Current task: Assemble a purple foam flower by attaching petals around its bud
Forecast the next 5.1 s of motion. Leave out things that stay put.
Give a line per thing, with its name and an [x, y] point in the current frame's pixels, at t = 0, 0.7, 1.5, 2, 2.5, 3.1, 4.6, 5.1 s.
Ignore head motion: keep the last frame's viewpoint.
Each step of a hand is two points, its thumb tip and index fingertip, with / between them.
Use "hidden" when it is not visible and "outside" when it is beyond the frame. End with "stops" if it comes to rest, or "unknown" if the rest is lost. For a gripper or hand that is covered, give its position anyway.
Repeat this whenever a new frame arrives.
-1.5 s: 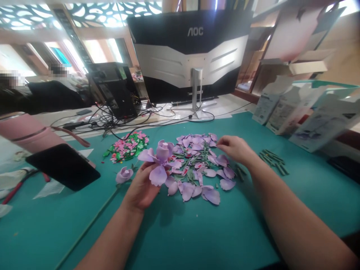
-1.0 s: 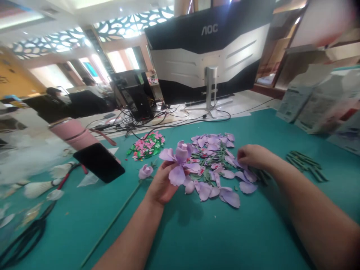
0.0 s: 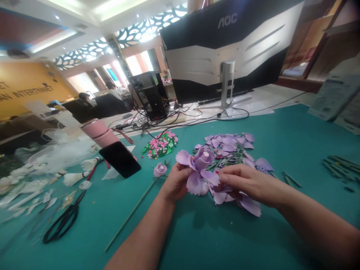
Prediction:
purple foam petal: [212, 178] [214, 179] [223, 175] [221, 172] [219, 173] [216, 175] [209, 174] [212, 174]
right hand: [217, 180]/[219, 193] [217, 180]/[218, 193] [221, 174]/[220, 169] [219, 169]/[219, 166] [218, 169]/[222, 167] [217, 169]/[221, 168] [205, 172]/[210, 179] [206, 173]/[211, 180]

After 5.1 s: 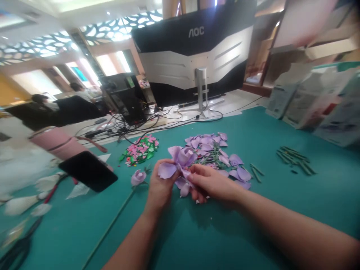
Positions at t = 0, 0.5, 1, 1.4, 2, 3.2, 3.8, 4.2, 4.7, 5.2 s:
purple foam flower: [180, 162] [181, 162] [181, 160] [171, 162] [172, 165] [185, 166] [183, 165] [171, 162] stops
purple foam petal: [187, 176] [187, 179] [186, 175] [177, 184] [178, 186] hidden hidden hidden hidden hidden
purple foam petal: [236, 160] [236, 160] [236, 160] [235, 158] [214, 152] hidden hidden [190, 174] [186, 175] [186, 175]
right hand: [183, 176]/[189, 182] [182, 175]/[188, 185] [184, 174]/[190, 183] [233, 152]/[230, 151] [216, 150]/[213, 149] [193, 183]/[193, 183] [196, 175]/[199, 181] [192, 170]/[195, 170] [189, 174]/[197, 179] [188, 172]/[197, 180]

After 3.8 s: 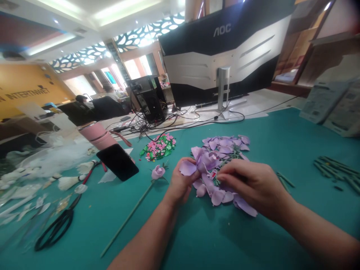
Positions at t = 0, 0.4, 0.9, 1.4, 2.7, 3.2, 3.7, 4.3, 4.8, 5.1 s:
purple foam flower: [203, 164] [191, 159] [190, 160] [192, 161] [198, 162] stops
left hand: [202, 171]/[193, 163] [192, 165]/[191, 162] [192, 166]/[191, 159] [193, 167]/[191, 159] [198, 169]/[193, 159] [200, 169]/[194, 158] [199, 169]/[192, 157] stops
right hand: [219, 176]/[221, 181] [213, 169]/[216, 171] [211, 173]/[217, 180] [209, 171]/[218, 181] [210, 172]/[221, 180] [211, 173]/[222, 180] [211, 172]/[220, 180] [212, 171]/[221, 178] [213, 168]/[220, 176] [213, 163]/[216, 179]

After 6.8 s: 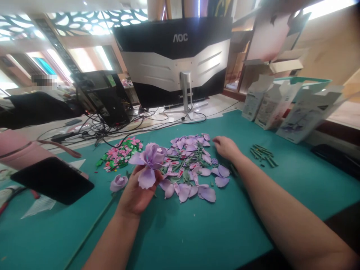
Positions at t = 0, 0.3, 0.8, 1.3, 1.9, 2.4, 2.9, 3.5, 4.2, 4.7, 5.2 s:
purple foam flower: [151, 160] [151, 160] [151, 160] [153, 161] [152, 163] [154, 167] [156, 171] [156, 171] [157, 170] [158, 169] [159, 165]
purple foam petal: [223, 171] [223, 171] [220, 170] [206, 153] [184, 163] [172, 172] [175, 175] [173, 176] [171, 176] [171, 176] [166, 179]
left hand: [150, 167]/[147, 165] [150, 168]/[148, 165] [150, 167]/[149, 165] [149, 169]/[148, 166] [150, 169]/[151, 167] [154, 172]/[155, 166] [155, 172]/[162, 164] [155, 174]/[161, 165] [156, 176]/[155, 171] [157, 175]/[156, 169] [158, 170]/[158, 163]
right hand: [216, 144]/[213, 142] [220, 163]/[222, 160] [221, 168]/[217, 166] [209, 151]/[207, 151] [188, 160]/[192, 164] [175, 170]/[180, 172] [175, 174]/[182, 175] [174, 175]/[181, 176] [171, 173]/[179, 176] [171, 173]/[180, 176] [167, 177]/[178, 182]

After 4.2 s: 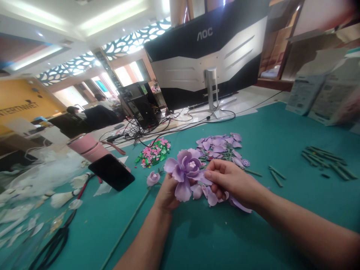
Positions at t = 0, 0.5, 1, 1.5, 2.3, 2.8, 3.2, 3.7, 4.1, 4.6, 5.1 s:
purple foam flower: [186, 169] [187, 168] [188, 164] [191, 161] [192, 162] [180, 158] [181, 159] [182, 160] [184, 161] [186, 162] [188, 163]
purple foam petal: [204, 178] [204, 178] [200, 180] [200, 175] [198, 178] [188, 173] [186, 174] [182, 178] [184, 178] [187, 180] [188, 180]
purple foam petal: [252, 179] [252, 179] [252, 179] [252, 179] [252, 179] [252, 179] [252, 179] [247, 178] [230, 159] [218, 160] [203, 172]
left hand: [186, 175]/[184, 169] [186, 174]/[185, 167] [188, 169]/[187, 162] [188, 168]/[182, 163] [192, 170]/[183, 163] [183, 165]/[178, 163] [181, 165]/[178, 167] [181, 167]/[177, 169] [183, 168]/[178, 169] [185, 169]/[180, 168] [185, 169]/[181, 166]
right hand: [201, 174]/[209, 177] [200, 174]/[209, 177] [197, 177]/[208, 183] [197, 173]/[208, 180] [195, 176]/[204, 183] [225, 153]/[229, 156] [250, 175]/[250, 171] [249, 173]/[247, 174] [231, 155]/[227, 154] [220, 156]/[218, 153] [206, 171]/[210, 170]

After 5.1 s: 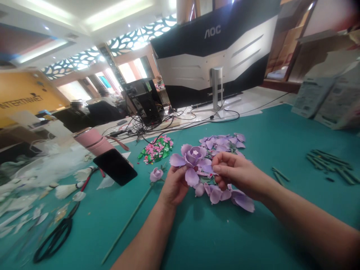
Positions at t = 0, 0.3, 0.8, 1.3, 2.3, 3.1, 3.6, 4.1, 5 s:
purple foam flower: [192, 160] [193, 161] [194, 162] [195, 163] [198, 165] stops
purple foam petal: [192, 177] [192, 178] [193, 178] [193, 179] [194, 182] [194, 184] [190, 185] [192, 183] [197, 185]
purple foam petal: [209, 169] [205, 171] [204, 173] [205, 174] [206, 176] stops
left hand: [190, 166]/[185, 163] [190, 166]/[185, 162] [190, 166]/[187, 160] [191, 167]/[188, 159] [192, 168]/[188, 158] [193, 169]/[189, 161] [192, 170]/[191, 160] stops
right hand: [211, 168]/[214, 168] [206, 171]/[211, 171] stops

